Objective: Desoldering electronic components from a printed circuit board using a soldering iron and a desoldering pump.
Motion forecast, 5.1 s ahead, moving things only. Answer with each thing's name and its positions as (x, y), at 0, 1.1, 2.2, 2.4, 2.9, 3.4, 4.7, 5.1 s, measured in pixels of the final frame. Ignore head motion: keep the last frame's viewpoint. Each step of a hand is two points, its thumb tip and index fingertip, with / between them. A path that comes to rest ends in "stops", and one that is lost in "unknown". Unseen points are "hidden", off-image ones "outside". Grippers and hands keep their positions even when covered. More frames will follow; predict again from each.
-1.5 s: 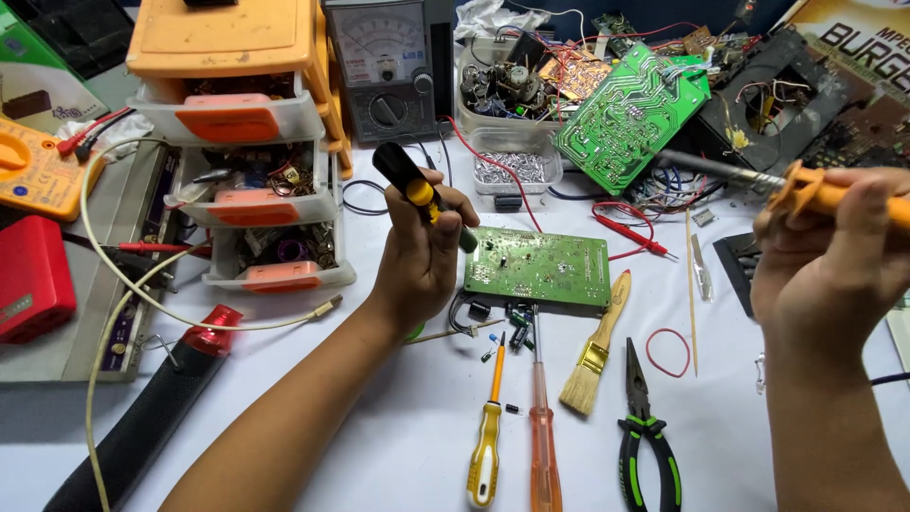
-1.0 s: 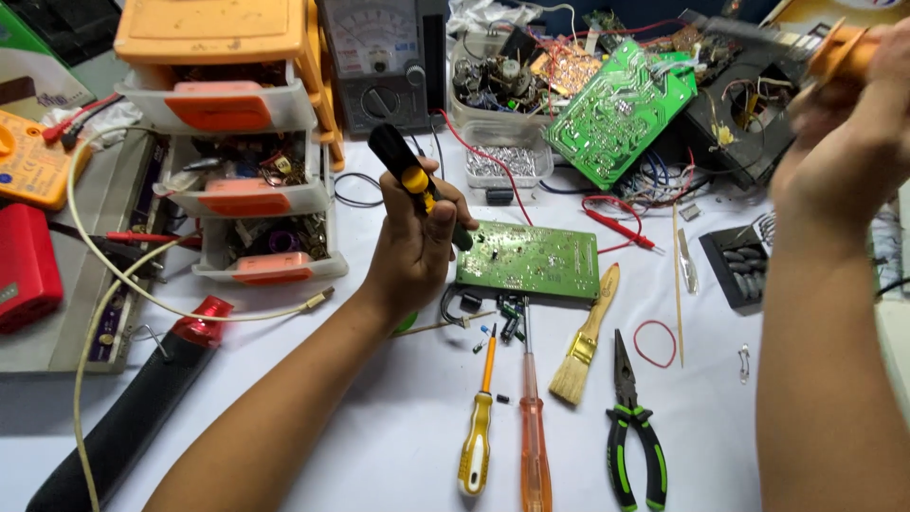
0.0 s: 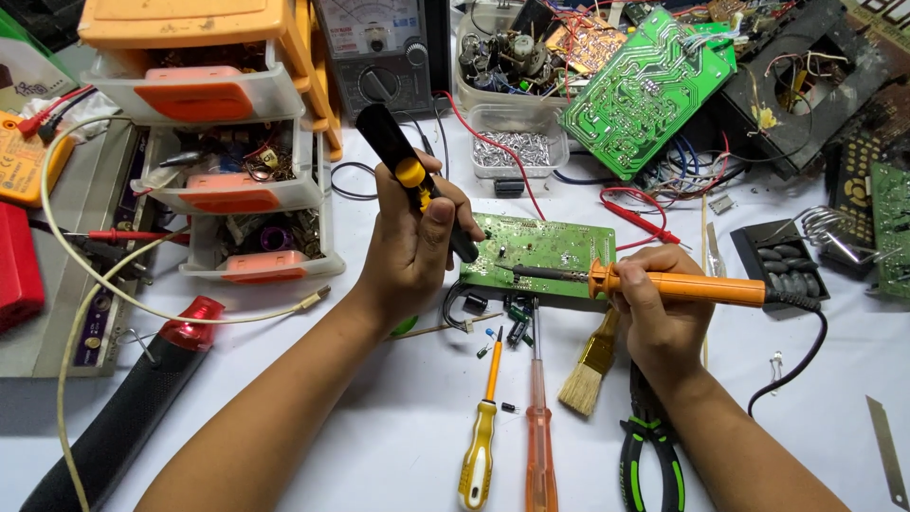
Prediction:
orange soldering iron: (647, 284) (625, 293) stops
black and yellow desoldering pump: (417, 183) (425, 182) (423, 181) (425, 182) (423, 181) (424, 183) (436, 192) (436, 193)
left hand: (436, 201)/(439, 172) (446, 203)/(451, 177) (446, 201)/(448, 174) (447, 201)/(448, 175) (446, 202)/(451, 176) (446, 201)/(451, 175) (459, 213)/(460, 179) (460, 214)/(459, 179)
right hand: (634, 263)/(625, 273) (615, 274)/(608, 276) stops

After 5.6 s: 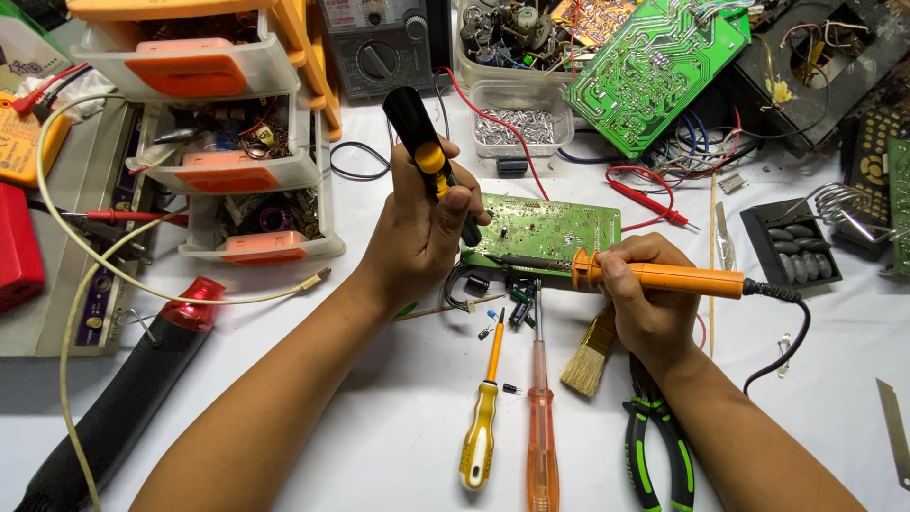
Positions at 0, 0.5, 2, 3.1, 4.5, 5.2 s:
orange soldering iron: (626, 273) (625, 274) (628, 273) (629, 272) (749, 242) (755, 215)
right hand: (618, 253)/(609, 256) (618, 252)/(608, 256) (619, 254)/(611, 257) (621, 251)/(611, 254) (749, 218)/(735, 228) (749, 196)/(741, 189)

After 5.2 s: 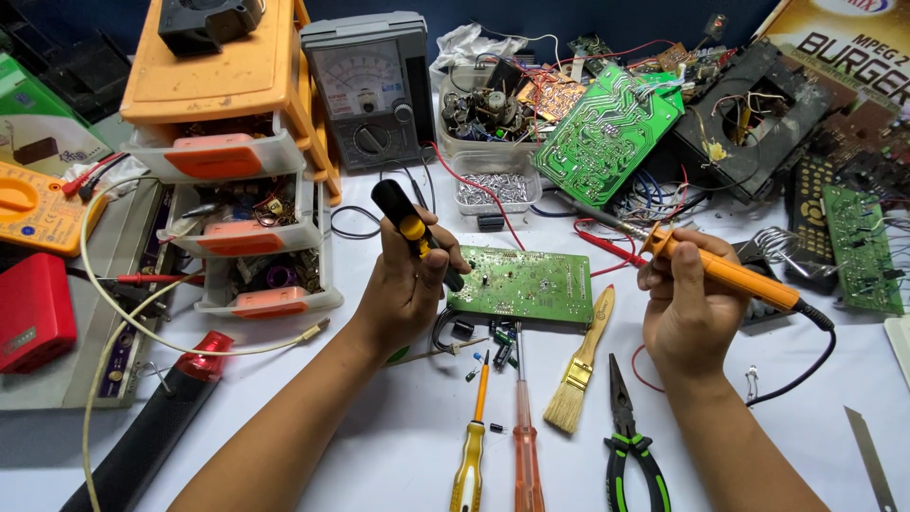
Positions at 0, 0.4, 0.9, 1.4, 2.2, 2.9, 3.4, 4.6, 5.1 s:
orange soldering iron: (694, 259) (675, 271) (673, 279) (678, 280) (672, 331) (654, 336) stops
black and yellow desoldering pump: (417, 235) (421, 237) (451, 186) (436, 202) (459, 212) (478, 222) stops
left hand: (438, 257)/(437, 228) (440, 254)/(442, 224) (474, 209)/(473, 173) (454, 223)/(457, 194) (478, 234)/(481, 208) (494, 243)/(497, 222) stops
right hand: (686, 244)/(681, 237) (671, 257)/(653, 250) (670, 262)/(647, 261) (677, 262)/(659, 267) (664, 317)/(654, 321) (644, 324)/(637, 327) stops

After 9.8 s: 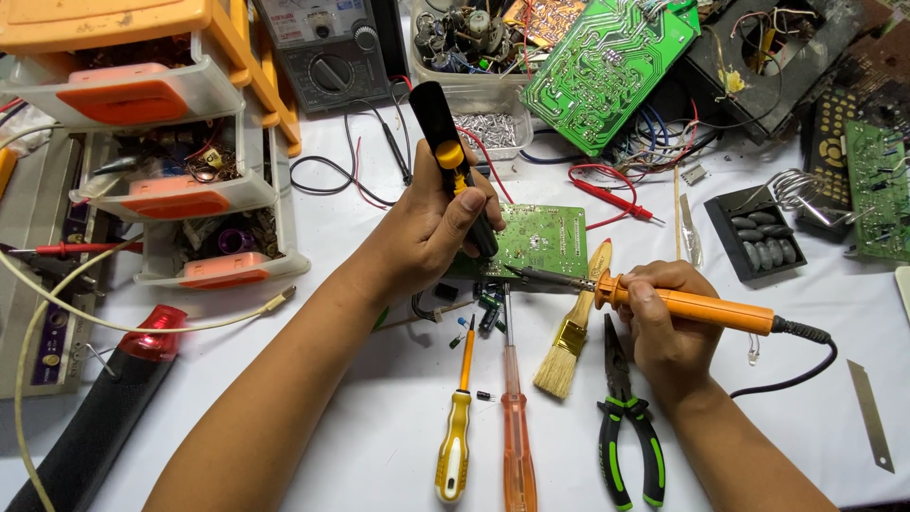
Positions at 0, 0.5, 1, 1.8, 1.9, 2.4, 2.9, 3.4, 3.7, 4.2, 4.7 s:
orange soldering iron: (654, 299) (654, 298) (651, 310) (637, 347) (644, 336) (633, 353) (627, 363) (629, 356) (636, 348) (693, 289) (698, 276)
black and yellow desoldering pump: (454, 166) (453, 168) (454, 168) (454, 167) (454, 167) (456, 168) (454, 168) (455, 168) (454, 168) (431, 158) (352, 122)
left hand: (477, 194)/(480, 167) (475, 194)/(478, 168) (475, 194)/(478, 168) (479, 195)/(476, 172) (479, 194)/(475, 173) (479, 194)/(478, 172) (480, 196)/(473, 177) (480, 196)/(475, 178) (478, 194)/(476, 172) (456, 184)/(458, 147) (365, 149)/(373, 103)
right hand: (644, 285)/(637, 290) (645, 284)/(638, 291) (636, 292)/(629, 298) (611, 323)/(617, 331) (620, 314)/(620, 320) (606, 329)/(612, 333) (599, 338)/(604, 339) (603, 331)/(608, 336) (611, 325)/(613, 330) (685, 270)/(670, 279) (691, 260)/(676, 268)

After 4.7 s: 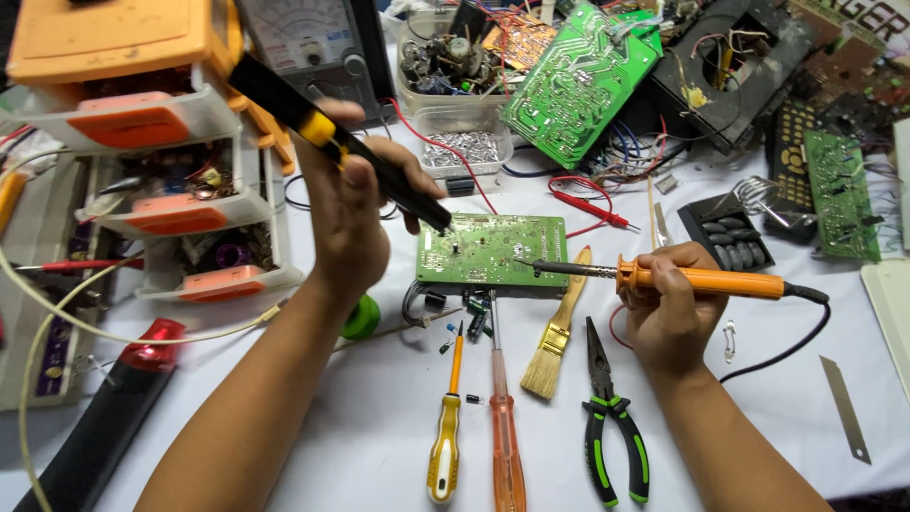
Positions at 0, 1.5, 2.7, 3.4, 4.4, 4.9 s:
orange soldering iron: (668, 279) (663, 283) (643, 288) stops
black and yellow desoldering pump: (338, 142) (351, 372) stops
green solder wire spool: (357, 316) (357, 316) (446, 291) (424, 264) (458, 289) hidden
left hand: (349, 166)/(357, 126) (371, 364)/(350, 327) (451, 271)/(453, 268) (439, 261)/(435, 246) (465, 261)/(464, 260) (468, 258)/(466, 259)
right hand: (661, 264)/(648, 272) (653, 265)/(636, 272) (629, 268)/(613, 276) (630, 269)/(619, 281) (625, 275)/(617, 284) (625, 276)/(616, 285)

